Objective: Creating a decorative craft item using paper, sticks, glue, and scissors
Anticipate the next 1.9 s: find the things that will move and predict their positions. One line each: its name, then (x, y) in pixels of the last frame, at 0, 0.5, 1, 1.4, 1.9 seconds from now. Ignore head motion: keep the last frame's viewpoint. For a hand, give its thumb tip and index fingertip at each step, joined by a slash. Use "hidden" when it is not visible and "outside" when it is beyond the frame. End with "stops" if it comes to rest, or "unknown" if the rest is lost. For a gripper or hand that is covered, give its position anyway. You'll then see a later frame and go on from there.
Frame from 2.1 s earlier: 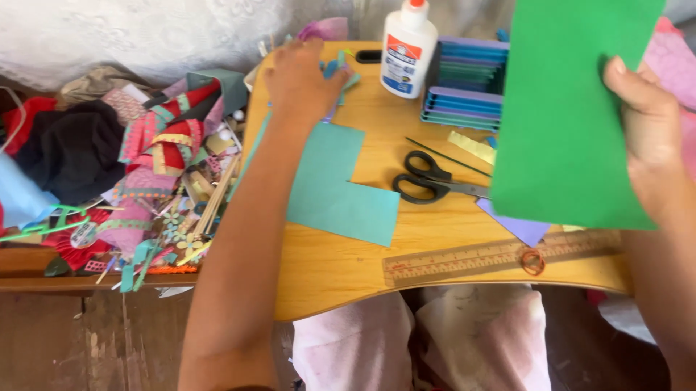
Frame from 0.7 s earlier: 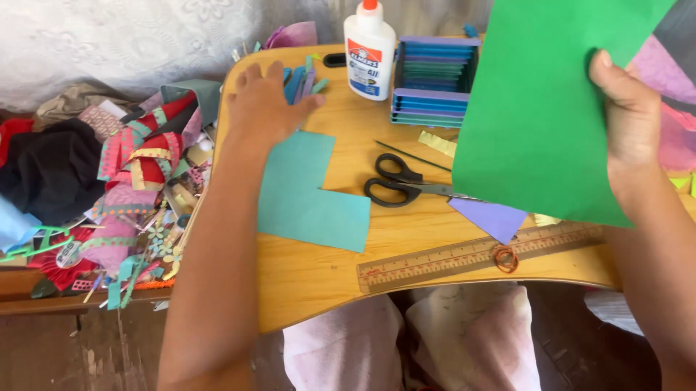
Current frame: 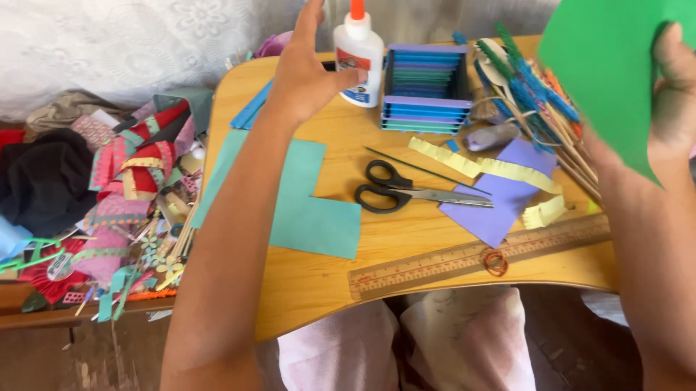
green paper sheet: (609, 71) (695, 54) (652, 61) (614, 68) (631, 61)
popsicle stick box: (426, 88) (426, 88) (435, 85) (426, 87) (442, 79)
left hand: (363, 76)/outside (374, 18)/outside (438, 133)/(449, 87) (407, 112)/(423, 118) (422, 115)/(434, 110)
right hand: (664, 34)/(638, 4) outside outside (678, 30)/(660, 7) (685, 30)/(643, 15)

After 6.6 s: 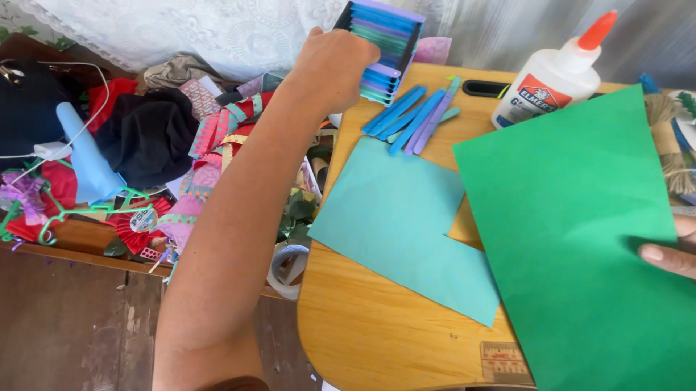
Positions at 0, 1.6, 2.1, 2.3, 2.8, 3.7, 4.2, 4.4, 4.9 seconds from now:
green paper sheet: (576, 244) hidden outside outside outside outside (667, 213) outside outside
popsicle stick box: (378, 49) (401, 68) stops
white glue bottle: (547, 87) (547, 87) (547, 87) (547, 87) (547, 87) (547, 87) (547, 87) (547, 87) (562, 90)
black-handled scissors: hidden (555, 254) (555, 254) (555, 254) (555, 254) (664, 250) (480, 264) (477, 276) (477, 276)
thin dark green stick: hidden (569, 230) (569, 230) (588, 229) (644, 227) (613, 228) (510, 120) (465, 72) (585, 17)
long yellow fringed paper strip: hidden (649, 242) (649, 242) (649, 242) (671, 252) outside stops
left hand: (336, 78)/(355, 78) (559, 147)/(563, 145) (570, 211)/(584, 222) (584, 205)/(613, 212) (658, 222)/(643, 223) (608, 235)/(599, 237) (448, 237)/(438, 224) (533, 113)/(517, 100) (617, 57)/(581, 55)

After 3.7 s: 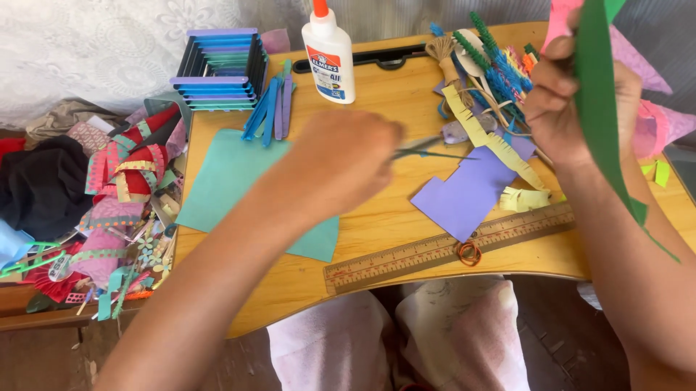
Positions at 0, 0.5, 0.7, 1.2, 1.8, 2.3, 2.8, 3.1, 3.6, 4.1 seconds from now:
green paper sheet: (600, 109) (436, 130) (463, 117) (562, 88) (397, 168) (388, 149) (377, 152) (394, 184) (392, 152) (397, 165)
white glue bottle: (328, 58) (328, 58) (328, 58) (338, 55) (484, 3) (601, 159) (603, 168) (595, 156) stops
black-handled scissors: (394, 155) (281, 205) (247, 218) stops
thin dark green stick: (430, 154) (316, 88) (265, 59) outside (500, 54) (648, 118) (668, 143) (520, 142) (317, 140) (369, 164)
left hand: (373, 157)/(371, 160) (278, 195)/(269, 187) (281, 79)/(270, 72) (357, 20)/(328, 25) (504, 3)/(466, 12) (670, 125)/(620, 122) (660, 151)/(627, 125) (575, 53)/(558, 61) (319, 141)/(333, 124) (388, 175)/(379, 161)
right hand: (578, 42)/(569, 21) (466, 106)/(461, 85) (494, 82)/(490, 57) (567, 41)/(548, 22) (421, 145)/(416, 102) (417, 167)/(409, 134) (401, 168)/(400, 130) (410, 168)/(413, 137) (408, 153)/(416, 87) (444, 155)/(440, 157)

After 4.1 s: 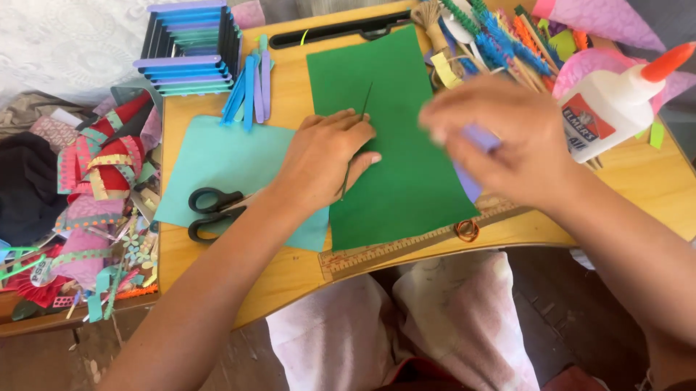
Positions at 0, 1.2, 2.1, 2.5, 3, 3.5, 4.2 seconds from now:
green paper sheet: (386, 141) (388, 127) (356, 140) (337, 141) (336, 108) (333, 112) (337, 119)
thin dark green stick: (357, 141) (367, 139) (297, 110) (288, 120) (313, 131) (326, 132) (320, 133)
clear plastic ruler: (451, 231) (491, 208) (467, 251) (390, 156) (390, 143) (391, 148) (380, 149)
orange rubber band: (467, 230) hidden (468, 261) (388, 141) (387, 121) hidden hidden
left hand: (377, 153)/(366, 138) (390, 159)/(370, 136) (304, 127)/(303, 118) (288, 136)/(288, 120) (362, 130)/(341, 140) (372, 146)/(345, 143) (361, 140)/(344, 141)
right hand: (436, 127)/(432, 130) (369, 237)/(333, 237) (334, 388)/(311, 355) (332, 306)/(339, 297) (349, 273)/(358, 265) (383, 152)/(373, 143) (411, 187)/(394, 157)

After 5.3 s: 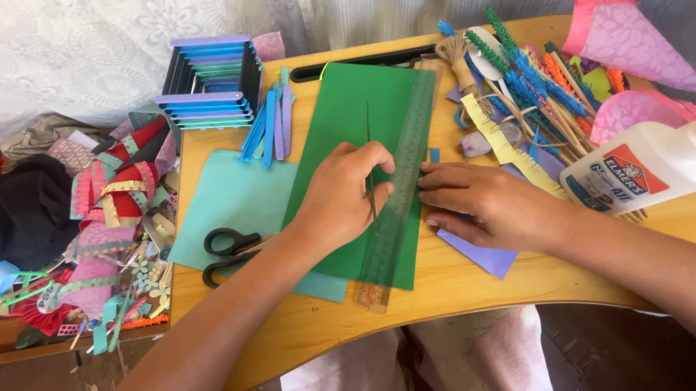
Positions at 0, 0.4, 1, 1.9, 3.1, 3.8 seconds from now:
thin dark green stick: (370, 168) (371, 160) (377, 181) stops
clear plastic ruler: (400, 185) (404, 185) (414, 188) (421, 190) stops
left hand: (384, 187)/(388, 173) (390, 188)/(390, 161) (391, 202)/(389, 165) stops
right hand: (431, 222)/(423, 206) (420, 212)/(413, 168) (424, 214)/(414, 172) (430, 225)/(429, 139) stops

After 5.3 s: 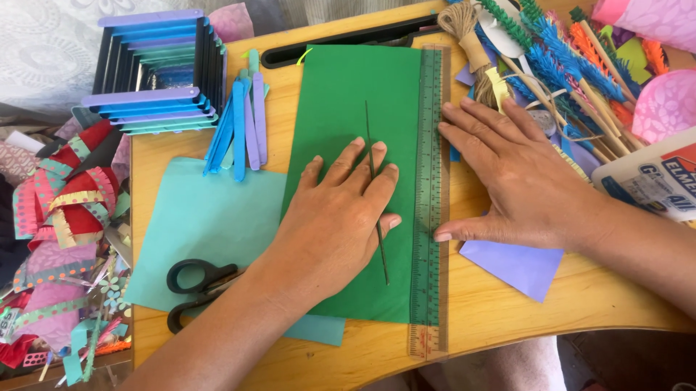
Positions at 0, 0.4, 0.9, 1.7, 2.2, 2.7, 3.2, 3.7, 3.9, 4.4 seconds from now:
left hand: (391, 217)/(389, 171) (392, 216)/(389, 170) (390, 216)/(389, 171) (427, 271)/(391, 170) stops

